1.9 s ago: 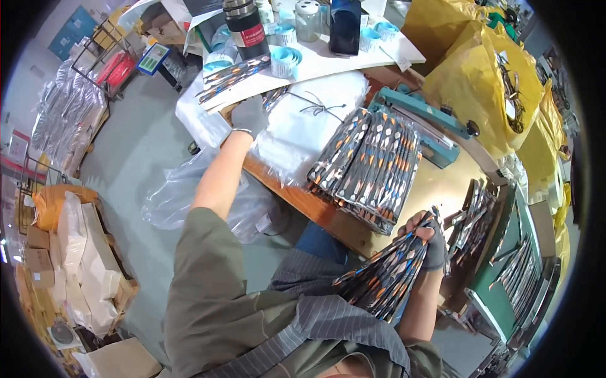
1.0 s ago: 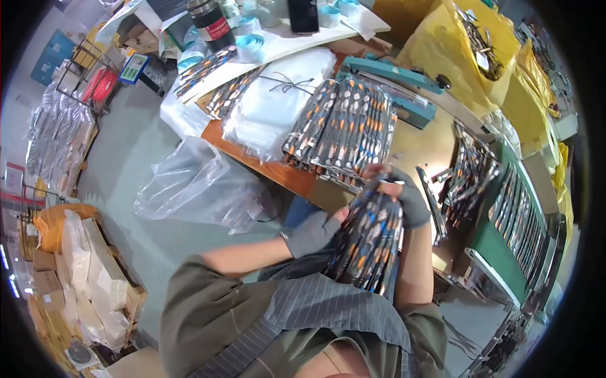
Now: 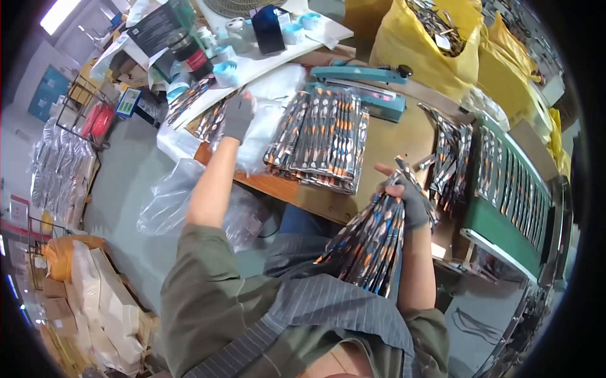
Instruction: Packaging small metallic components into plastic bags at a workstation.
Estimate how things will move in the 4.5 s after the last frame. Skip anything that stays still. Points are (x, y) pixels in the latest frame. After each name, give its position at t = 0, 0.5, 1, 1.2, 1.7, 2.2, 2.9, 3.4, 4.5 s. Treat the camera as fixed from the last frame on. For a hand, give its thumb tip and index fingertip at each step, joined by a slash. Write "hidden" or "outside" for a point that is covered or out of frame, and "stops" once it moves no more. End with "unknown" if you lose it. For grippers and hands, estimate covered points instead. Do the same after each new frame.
bundle of patterned wrapped sticks: (372, 236) (371, 243) (363, 247) (360, 246) (431, 158) (426, 172) (355, 148) (349, 143) (322, 122)
small clear plastic bag: (263, 113) (334, 165) (378, 181) (362, 239) (431, 160) (428, 172) (355, 146) (349, 143) (322, 122)
teal heat sealer with lever: (360, 77) (360, 77) (360, 77) (360, 77) (360, 77) (360, 77) (349, 67) (359, 84) (365, 76)
left hand: (254, 97)/(251, 105) (313, 138)/(320, 150) (366, 244)/(349, 243) (349, 282)/(337, 276) (407, 123)/(400, 121) (429, 146)/(426, 148) (370, 115)/(363, 120) (365, 106)/(355, 111) (384, 115)/(406, 138)
right hand: (391, 190)/(380, 166) (401, 199)/(391, 181) (396, 226)/(370, 218) (373, 267)/(375, 259) (481, 166)/(481, 163) (492, 159)/(497, 150) (386, 57)/(393, 60) (399, 84)/(401, 88) (488, 83)/(481, 78)

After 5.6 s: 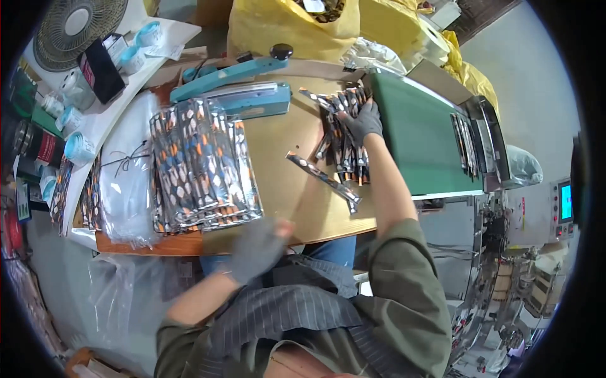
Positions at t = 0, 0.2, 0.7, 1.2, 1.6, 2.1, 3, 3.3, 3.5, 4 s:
bundle of patterned wrapped sticks: (346, 134) (330, 146) (280, 184) (293, 146) (290, 180) (309, 243) (297, 252) (307, 250) (305, 250) (313, 257)
left hand: (273, 220)/(270, 217) (289, 158)/(293, 171) (301, 183)/(277, 186) (326, 209)/(303, 161) (306, 219)/(296, 172) (112, 201)/(112, 198) (229, 256)/(233, 259) (130, 192)/(128, 190) (77, 170)/(91, 168) (91, 171)/(103, 177)
right hand: (338, 115)/(367, 101) (341, 119)/(366, 118) (303, 184)/(294, 180) (323, 198)/(310, 155) (297, 232)/(305, 147) (295, 206)/(293, 209) (279, 215)/(269, 211) (296, 211)/(286, 210) (298, 209)/(272, 191) (316, 219)/(288, 193)

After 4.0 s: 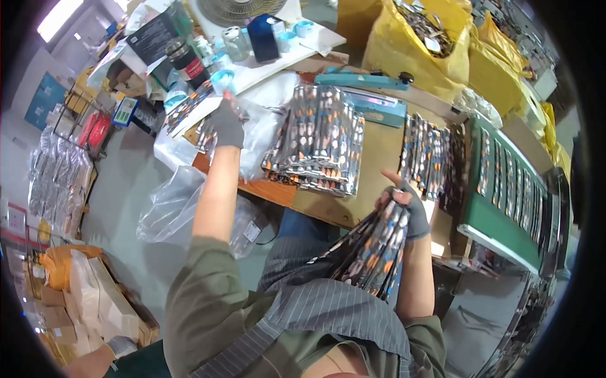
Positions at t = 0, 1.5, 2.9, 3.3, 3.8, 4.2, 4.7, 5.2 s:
bundle of patterned wrapped sticks: (317, 125) (317, 125) (317, 125) (317, 125) (301, 129) (339, 179) (169, 168) (217, 234)
bundle of patterned wrapped sticks: (377, 248) (396, 175) (357, 134) (362, 137) (362, 137) (347, 188) (179, 167) (219, 233)
small clear plastic bag: (317, 125) (317, 125) (317, 125) (317, 125) (301, 129) (339, 179) (169, 168) (217, 234)
small clear plastic bag: (256, 128) (396, 175) (357, 131) (362, 137) (362, 137) (347, 188) (179, 167) (219, 233)
teal heat sealer with lever: (363, 83) (363, 83) (355, 68) (357, 86) (363, 79) stops
large translucent plastic sack: (189, 208) (189, 208) (189, 208) (189, 208) (189, 208) (189, 208) (189, 225) (217, 236)
left hand: (227, 97)/(235, 106) (360, 148)/(352, 138) (366, 111)/(359, 116) (354, 112)/(330, 92) (305, 118)/(288, 118) (329, 181)/(328, 174) (153, 225)/(136, 228) (150, 261)/(158, 268)
right hand: (397, 194)/(381, 173) (425, 186)/(435, 177) (387, 60)/(396, 60) (396, 86)/(401, 90) (381, 105)/(406, 98) (375, 171)/(358, 170) (195, 176)/(190, 155) (228, 218)/(224, 209)

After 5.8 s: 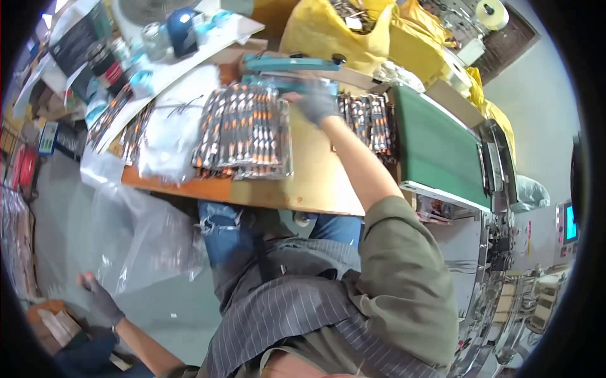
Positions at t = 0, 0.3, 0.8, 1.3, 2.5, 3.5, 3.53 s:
bundle of patterned wrapped sticks: (365, 123) (355, 133) (351, 138) (345, 147) (328, 224) (358, 134) (356, 129)
small clear plastic bag: hidden hidden hidden hidden (274, 153) (356, 140) (356, 134)
left hand: (86, 268)/(85, 267) (276, 146)/(266, 132) (354, 129)/(341, 131) (351, 176)/(350, 146) (255, 123)/(264, 132) (324, 111)/(322, 106) (328, 102)/(325, 99)
right hand: (299, 102)/(311, 88) (375, 114)/(389, 125) (355, 127)/(350, 123) (345, 149)/(355, 113) (349, 167)/(326, 153) (394, 120)/(393, 117) (399, 114)/(398, 112)

